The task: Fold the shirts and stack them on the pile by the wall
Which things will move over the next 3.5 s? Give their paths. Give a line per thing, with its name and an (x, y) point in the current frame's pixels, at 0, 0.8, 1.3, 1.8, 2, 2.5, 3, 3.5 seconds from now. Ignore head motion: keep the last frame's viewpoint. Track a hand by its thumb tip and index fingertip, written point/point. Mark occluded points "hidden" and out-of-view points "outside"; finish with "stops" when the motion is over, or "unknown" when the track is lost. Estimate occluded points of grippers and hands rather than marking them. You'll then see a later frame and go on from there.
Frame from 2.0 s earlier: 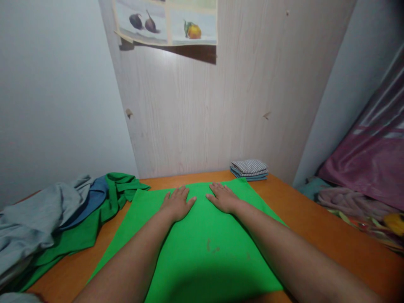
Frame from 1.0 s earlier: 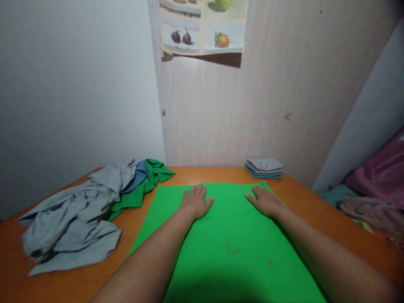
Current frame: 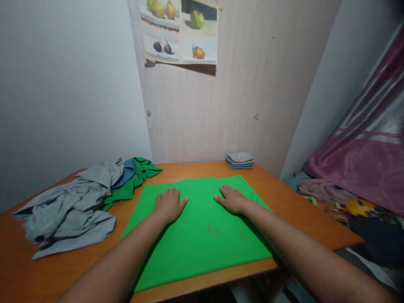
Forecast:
left hand: (188, 198)/(181, 193) (201, 190)/(190, 183) stops
right hand: (214, 197)/(219, 187) (201, 187)/(210, 180) (200, 187)/(205, 181) (201, 186)/(205, 179) (206, 186)/(212, 179) (229, 194)/(236, 186) (228, 193)/(234, 186) (266, 198)/(272, 207)

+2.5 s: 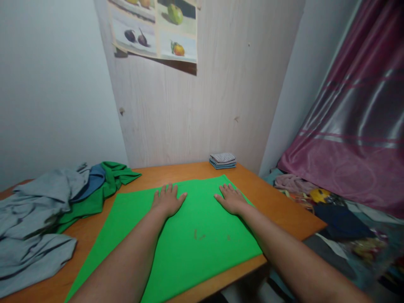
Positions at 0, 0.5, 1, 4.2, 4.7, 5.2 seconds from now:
green T-shirt with white lettering: (183, 227) (183, 227) (183, 227) (179, 202) (178, 154) (193, 220)
right hand: (215, 196)/(220, 187) (213, 195)/(219, 187) (249, 197)/(254, 205) (232, 164)/(235, 167) (247, 156)/(245, 151) (262, 218)/(254, 212)

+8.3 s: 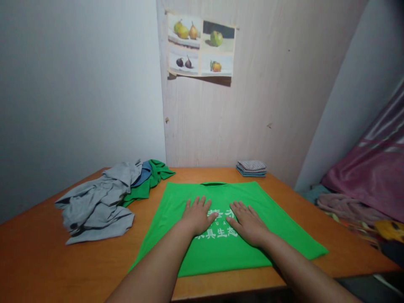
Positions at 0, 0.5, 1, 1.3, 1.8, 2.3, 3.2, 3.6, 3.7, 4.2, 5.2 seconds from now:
left hand: (219, 213)/(211, 201) (218, 213)/(211, 201) (219, 214)/(211, 201) (218, 214)/(212, 202) (201, 202)/(196, 197) (202, 202)/(195, 195) unknown
right hand: (227, 219)/(230, 205) (224, 188)/(229, 181) (221, 189)/(227, 182) (210, 188)/(214, 181) (202, 188)/(204, 181) (198, 195)/(200, 187) (222, 193)/(228, 186) (238, 203)/(244, 194) (242, 206)/(248, 196) (243, 205)/(249, 196) (263, 215)/(259, 208)

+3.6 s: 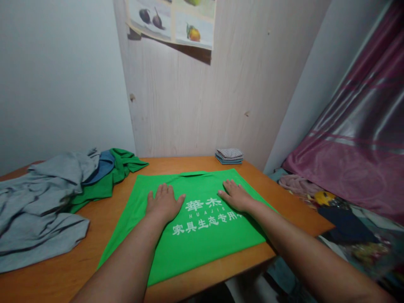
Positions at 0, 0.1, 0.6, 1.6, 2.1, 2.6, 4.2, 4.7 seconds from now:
green T-shirt with white lettering: (196, 215) (196, 215) (196, 215) (196, 215) (196, 215) (199, 210) (204, 224) (199, 230)
left hand: (183, 195)/(170, 187) (183, 195)/(169, 187) (182, 194)/(171, 189) (119, 254)/(126, 243) (120, 296)/(127, 277) (120, 259)/(123, 251) outside/(94, 289) (103, 235)/(109, 219)
right hand: (218, 192)/(223, 182) (221, 194)/(227, 184) (222, 193)/(228, 184) (241, 201)/(237, 194) (274, 239)/(262, 230) (244, 241)/(243, 220) (285, 224)/(275, 218) (267, 194)/(265, 195)

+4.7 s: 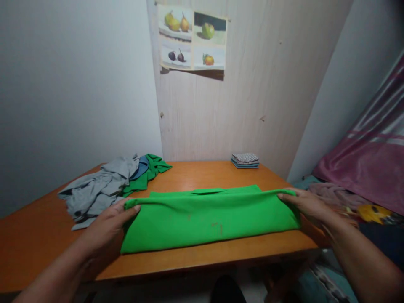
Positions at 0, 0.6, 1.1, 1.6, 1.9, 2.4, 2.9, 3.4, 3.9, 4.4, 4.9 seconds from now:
green T-shirt with white lettering: (208, 215) (206, 204) (206, 202) (207, 201) (204, 203) (204, 198) (201, 203) stops
left hand: (146, 208)/(148, 200) (158, 191)/(152, 195) (152, 192)/(149, 192) (153, 193)/(147, 190) (153, 196)/(148, 188) (168, 190)/(166, 185) (180, 208)/(177, 195) (215, 197)/(213, 187) (219, 202)/(213, 192) stops
right hand: (278, 195)/(277, 197) (251, 186)/(256, 189) (255, 185)/(257, 189) (257, 187)/(258, 188) (257, 186)/(257, 186) (246, 185)/(244, 185) (241, 192)/(246, 185) (241, 192)/(246, 186) (241, 192)/(247, 186) (214, 192)/(218, 184) (235, 195)/(242, 187)

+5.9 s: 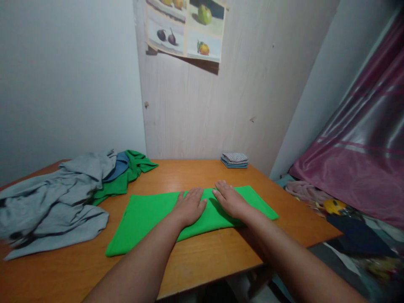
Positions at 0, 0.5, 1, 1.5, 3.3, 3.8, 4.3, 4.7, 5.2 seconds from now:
green T-shirt with white lettering: (194, 213) (194, 213) (194, 213) (194, 213) hidden (228, 210) (226, 209) (225, 209) (222, 208)
left hand: (206, 201)/(204, 191) (203, 197)/(199, 189) (178, 206)/(171, 197) (170, 210)/(164, 200) unknown

